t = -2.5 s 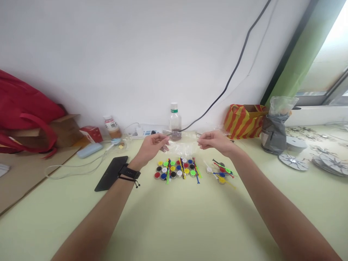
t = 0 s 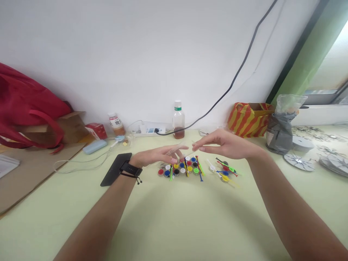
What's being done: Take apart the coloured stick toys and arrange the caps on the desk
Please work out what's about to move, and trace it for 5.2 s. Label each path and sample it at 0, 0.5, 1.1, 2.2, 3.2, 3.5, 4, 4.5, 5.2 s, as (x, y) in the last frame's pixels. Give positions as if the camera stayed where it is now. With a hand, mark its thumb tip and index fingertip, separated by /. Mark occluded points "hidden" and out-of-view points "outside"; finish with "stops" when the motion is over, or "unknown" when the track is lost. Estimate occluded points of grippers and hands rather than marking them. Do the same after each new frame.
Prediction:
clear plastic zip bag: (184, 154) (186, 153) (186, 152) (180, 156) (180, 156) (181, 156) (179, 153) (178, 155) (187, 147)
white stick toy with cap: (212, 168) (212, 168) (210, 132) (188, 160) (183, 158) (183, 157) (181, 156) hidden hidden
black stick toy with cap: (225, 164) (225, 164) (225, 164) (225, 164) (220, 140) (206, 135) (187, 145) (183, 153) (181, 146)
left hand: (178, 163)/(190, 149) (179, 159)/(186, 147) (177, 155)/(186, 144) (183, 157)/(192, 146) (182, 155)/(190, 145) (183, 154)/(191, 143) (184, 155)/(192, 140) (179, 139)/(191, 143) (185, 149)/(185, 150)
right hand: (202, 151)/(192, 151) (209, 162)/(208, 161) (219, 126)/(217, 126) (203, 154)/(198, 155) (222, 132)/(221, 132) (212, 124)/(212, 123) (194, 135)/(194, 136) (197, 145)/(195, 146) (224, 168)/(222, 165)

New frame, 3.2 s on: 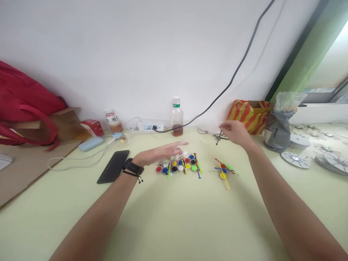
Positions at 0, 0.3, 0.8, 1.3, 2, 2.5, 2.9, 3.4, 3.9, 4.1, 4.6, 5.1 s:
clear plastic zip bag: (178, 154) (179, 154) (177, 151) (176, 153) (186, 145) (188, 147) (188, 147) (188, 147) (188, 148) (188, 149) (188, 147) (179, 135)
black stick toy with cap: (219, 138) (204, 133) (186, 142) (181, 150) (179, 143) (178, 145) (179, 145) (179, 144) (179, 144) (179, 144) (179, 141) (172, 140)
red and green stick toys: (226, 167) (226, 167) (226, 167) (226, 167) (227, 166) (221, 122) (203, 131) (202, 136) (198, 147) (198, 145) (195, 152) (182, 137)
left hand: (180, 152)/(189, 142) (181, 151)/(189, 140) (182, 153)/(190, 138) (177, 136)/(190, 140) (183, 146)/(183, 147) (185, 153)/(185, 148) (186, 153)/(186, 147) (185, 153)/(186, 149) (186, 154)/(187, 147) (185, 153)/(186, 147) (184, 150)/(185, 144) (191, 145)/(193, 138)
right hand: (221, 130)/(219, 130) (211, 121)/(211, 120) (192, 132)/(192, 134) (195, 142)/(194, 143) (222, 165)/(220, 162) (226, 118)/(227, 117) (209, 125)/(209, 125) (204, 130)/(208, 132) (204, 142)/(205, 141) (205, 139)/(206, 138) (205, 132)/(208, 134) (226, 180)/(217, 169)

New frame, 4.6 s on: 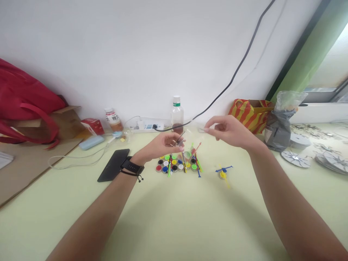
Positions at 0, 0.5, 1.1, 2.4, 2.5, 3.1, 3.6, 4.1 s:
clear plastic zip bag: (188, 146) (179, 134) (190, 142) (192, 157) (191, 156) (194, 176) (196, 194) (196, 192)
black stick toy with cap: (179, 140) (172, 139) (185, 148) (188, 155) (187, 154) (189, 181) (190, 201) (190, 201)
red and green stick toys: (195, 151) (182, 136) (194, 146) hidden hidden (195, 180) (201, 200) (201, 201)
blue stick toy with cap: (224, 170) (220, 169) (218, 156) (201, 161) (201, 154) (203, 177) (201, 188) (200, 188)
yellow stick toy with cap: (223, 175) (223, 175) (215, 160) (192, 151) (190, 146) (191, 168) (187, 189) (187, 189)
left hand: (184, 149)/(185, 143) (190, 144)/(193, 137) (200, 156)/(198, 140) (202, 165)/(200, 153) (201, 163)/(199, 149) (200, 153)/(204, 152) (192, 171)/(195, 160) (185, 172)/(191, 164)
right hand: (204, 131)/(208, 133) (225, 179)/(217, 168) (216, 159)/(217, 156) (201, 134)/(204, 136) (203, 130)/(205, 134) (200, 147)/(199, 148) (198, 176)/(192, 161) (193, 168)/(193, 167)

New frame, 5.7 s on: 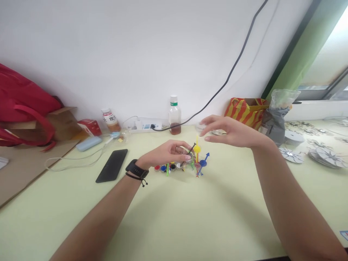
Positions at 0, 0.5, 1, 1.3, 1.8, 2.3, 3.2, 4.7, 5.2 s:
clear plastic zip bag: (194, 157) (194, 154) (194, 151) (194, 152) (194, 147) (193, 161) (185, 197) (183, 188) (182, 185)
black stick toy with cap: (190, 151) (189, 150) (189, 147) (189, 148) (191, 144) (184, 166) (178, 201) (176, 193) (175, 190)
red and green stick toys: (195, 164) (194, 160) (195, 158) (195, 158) (195, 153) (196, 165) (191, 205) (187, 195) (187, 192)
blue stick toy with cap: (203, 163) (201, 161) (202, 156) (202, 157) (202, 152) (205, 163) (198, 200) (193, 187) (191, 185)
yellow stick toy with cap: (197, 149) (204, 136) (202, 134) (198, 138) (190, 142) (188, 160) (186, 191) (182, 184) (182, 179)
left hand: (192, 159)/(194, 153) (191, 158)/(193, 153) (191, 156)/(192, 150) (192, 157)/(193, 150) (191, 150)/(193, 145) (195, 152)/(199, 158) (181, 171)/(189, 172) (175, 166)/(176, 163) (175, 165)/(175, 162)
right hand: (207, 141)/(202, 139) (208, 132)/(207, 131) (208, 129)/(208, 129) (206, 134)/(203, 133) (206, 123)/(197, 129) (203, 149)/(204, 149) (188, 184)/(193, 187) (197, 163)/(193, 166) (195, 164)/(193, 163)

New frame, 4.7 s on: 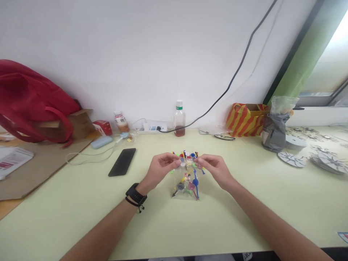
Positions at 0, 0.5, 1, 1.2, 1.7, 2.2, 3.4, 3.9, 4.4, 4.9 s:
clear plastic zip bag: (186, 183) (185, 180) (186, 179) (186, 179) (184, 178) (186, 175) (186, 184) stops
black stick toy with cap: (180, 186) (179, 184) (179, 183) (179, 183) (178, 180) (179, 177) (180, 188) (181, 188) (179, 184) (179, 186)
red and green stick toys: (190, 188) (189, 187) (189, 185) (189, 186) (187, 183) (188, 180) (190, 190) (191, 192) (188, 188) (189, 188)
blue stick toy with cap: (195, 182) (194, 180) (194, 179) (194, 178) (192, 177) (193, 174) (194, 183) (195, 184) (193, 181) (193, 181)
yellow stick toy with cap: (185, 179) (185, 175) (184, 176) (184, 176) (182, 174) (183, 172) (185, 179) stops
right hand: (199, 160)/(195, 163) (197, 162)/(196, 161) (196, 163)/(194, 158) (196, 161)/(197, 162) (195, 163)/(194, 160) (198, 162)/(196, 163) (195, 163)/(193, 165) (194, 166)/(193, 165) stops

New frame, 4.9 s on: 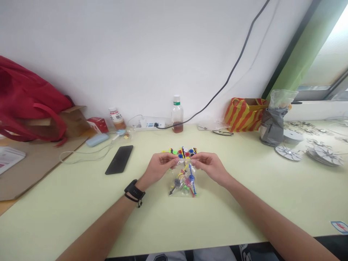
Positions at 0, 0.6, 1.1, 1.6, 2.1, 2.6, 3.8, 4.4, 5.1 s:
clear plastic zip bag: (183, 179) (184, 178) (183, 176) (185, 182) (191, 190) (245, 141) (233, 147) stops
black stick toy with cap: (177, 183) (179, 180) (177, 177) (179, 183) (184, 191) hidden hidden hidden hidden
red and green stick toys: (187, 185) (189, 183) (187, 180) (189, 186) (194, 193) hidden hidden hidden hidden
blue stick toy with cap: (191, 178) (192, 175) (190, 174) (193, 179) (200, 189) (250, 144) hidden hidden hidden
yellow stick toy with cap: (182, 175) (183, 175) (181, 172) (183, 178) (189, 184) hidden hidden hidden hidden
left hand: (179, 161)/(179, 160) (180, 162)/(180, 162) (179, 163)/(178, 160) (185, 170)/(186, 169) (185, 175)/(186, 177) (178, 161)/(176, 162) (217, 183)/(215, 173) (189, 171)/(194, 160) (187, 167)/(192, 164)
right hand: (191, 163)/(189, 161) (192, 162)/(189, 158) (191, 164)/(190, 164) (189, 168)/(187, 167) (196, 176)/(196, 178) (249, 141)/(248, 143) (178, 168)/(177, 173) (200, 160)/(196, 158) (201, 158)/(199, 159)

